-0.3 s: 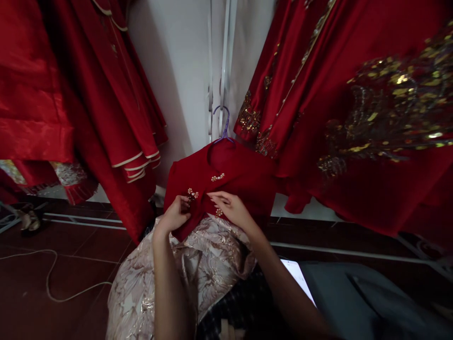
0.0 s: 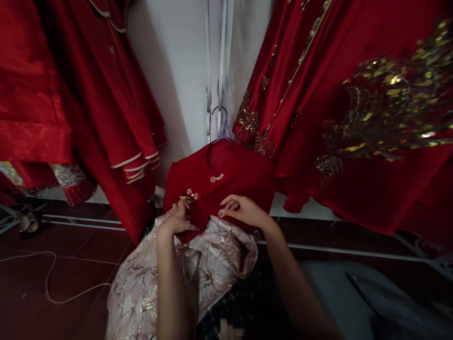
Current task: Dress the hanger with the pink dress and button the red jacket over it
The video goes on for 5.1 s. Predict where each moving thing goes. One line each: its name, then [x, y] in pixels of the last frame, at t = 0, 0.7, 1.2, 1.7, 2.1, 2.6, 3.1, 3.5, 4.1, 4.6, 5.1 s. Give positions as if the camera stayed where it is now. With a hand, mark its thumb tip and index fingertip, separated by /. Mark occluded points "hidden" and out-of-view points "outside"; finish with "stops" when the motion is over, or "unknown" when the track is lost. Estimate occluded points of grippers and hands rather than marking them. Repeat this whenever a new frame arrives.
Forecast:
left hand: [196, 231]/[188, 212] [194, 209]/[193, 204] [197, 216]/[195, 212] [196, 215]/[194, 213] [195, 215]/[194, 214] [198, 214]/[195, 215] [196, 215]/[194, 216] [198, 214]/[194, 217] [197, 216]/[196, 217] [197, 221]/[194, 215] [201, 220]/[194, 215]
right hand: [223, 211]/[221, 206] [214, 211]/[213, 203] [201, 208]/[201, 204] [200, 210]/[199, 206] [201, 210]/[199, 206] [201, 210]/[199, 206] [201, 212]/[199, 208] [201, 212]/[200, 208] [201, 212]/[200, 209] [206, 212]/[205, 210] [208, 209]/[208, 209]

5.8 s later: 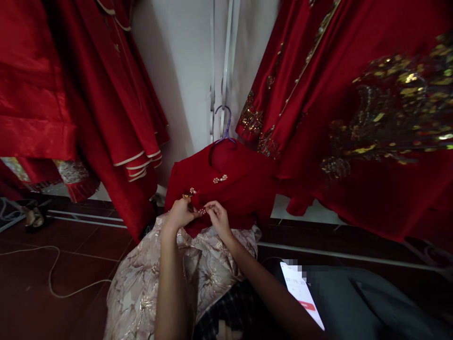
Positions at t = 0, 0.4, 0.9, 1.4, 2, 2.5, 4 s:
short red jacket with jeweled clasps: [221, 186] [221, 186] [221, 186] [221, 186] [222, 186] [222, 185] [230, 186]
left hand: [202, 215]/[197, 211] [202, 215]/[198, 211] [204, 210]/[200, 208] [192, 196]/[195, 189] [197, 195]/[198, 193] [197, 195]/[197, 194] [222, 180]/[223, 183]
right hand: [208, 209]/[206, 208] [207, 211]/[206, 208] [205, 216]/[207, 207] [209, 219]/[212, 216] [212, 216]/[213, 215] [211, 216]/[213, 215] [207, 220]/[205, 215]

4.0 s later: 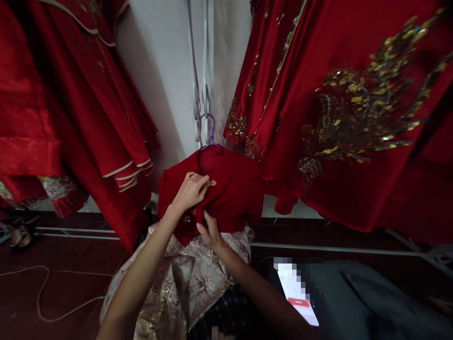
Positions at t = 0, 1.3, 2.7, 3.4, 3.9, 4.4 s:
short red jacket with jeweled clasps: [212, 192] [205, 174] [162, 228] stops
pink floral brocade dress: [177, 281] [197, 254] [202, 251] [202, 254] stops
left hand: [209, 185]/[210, 188] [164, 182]/[168, 173] [170, 173]/[171, 181] [184, 192]/[185, 189] [224, 199]/[226, 195] [219, 207]/[218, 207]
right hand: [196, 226]/[195, 220] [239, 174]/[249, 171] [253, 158]/[256, 170] [278, 173]/[280, 186] [253, 175]/[248, 182] [275, 153]/[277, 165]

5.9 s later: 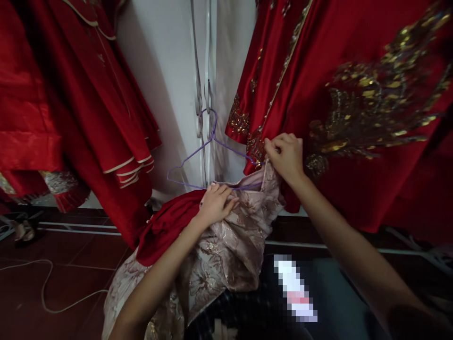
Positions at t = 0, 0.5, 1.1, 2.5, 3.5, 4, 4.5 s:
short red jacket with jeweled clasps: [166, 222] [166, 222] [166, 222] [166, 222] [154, 213] [172, 192] [173, 192]
pink floral brocade dress: [207, 251] [209, 253] [205, 253] [204, 246] [202, 249] [198, 250] [197, 246]
left hand: [237, 200]/[234, 200] [249, 197]/[245, 200] [241, 192]/[240, 195] [172, 168]/[173, 170] [155, 176]/[154, 182] [197, 143]/[193, 148] [197, 161]/[194, 162]
right hand: [267, 142]/[272, 154] [265, 132]/[269, 146] [251, 151]/[253, 161] [258, 147]/[261, 162] [256, 148]/[261, 163] [249, 157]/[248, 169] [235, 169]/[241, 172]

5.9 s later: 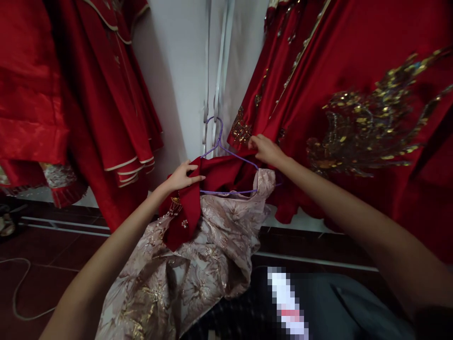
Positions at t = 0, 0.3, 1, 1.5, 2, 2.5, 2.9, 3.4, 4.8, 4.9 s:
short red jacket with jeweled clasps: [202, 185] [212, 177] [218, 188] [214, 189] [214, 194] stops
left hand: [204, 177]/[195, 180] [199, 178]/[192, 178] [205, 182]/[199, 178] [196, 184]/[193, 180] [208, 198]/[212, 193] [210, 199]/[212, 195] [210, 200]/[211, 197] [209, 197]/[208, 191] [212, 197]/[214, 194] [212, 197]/[214, 194]
right hand: [258, 154]/[250, 150] [288, 161]/[281, 158] [237, 181]/[229, 179] [227, 194]/[230, 183] [217, 196]/[217, 194] [220, 200]/[221, 194] [220, 200]/[219, 191] [220, 199]/[218, 188] [218, 194]/[213, 187] [217, 194]/[213, 186]

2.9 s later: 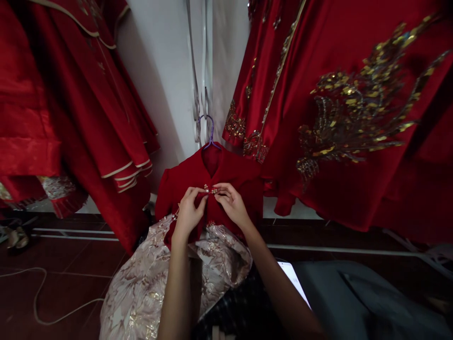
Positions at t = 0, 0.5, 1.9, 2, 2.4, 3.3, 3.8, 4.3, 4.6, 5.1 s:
left hand: [206, 198]/[208, 195] [206, 195]/[204, 189] [208, 195]/[210, 192] [208, 195]/[210, 192] [209, 195]/[211, 192] [204, 194]/[202, 190] [219, 225]/[221, 204] [204, 208]/[206, 203] [192, 213]/[189, 213] [192, 221]/[194, 222]
right hand: [217, 197]/[215, 188] [217, 196]/[213, 185] [213, 191]/[208, 184] [213, 192]/[208, 184] [213, 192]/[208, 183] [211, 203]/[216, 190] [236, 191]/[231, 195] [209, 212]/[206, 210] [207, 208]/[207, 209] [190, 218]/[194, 214]

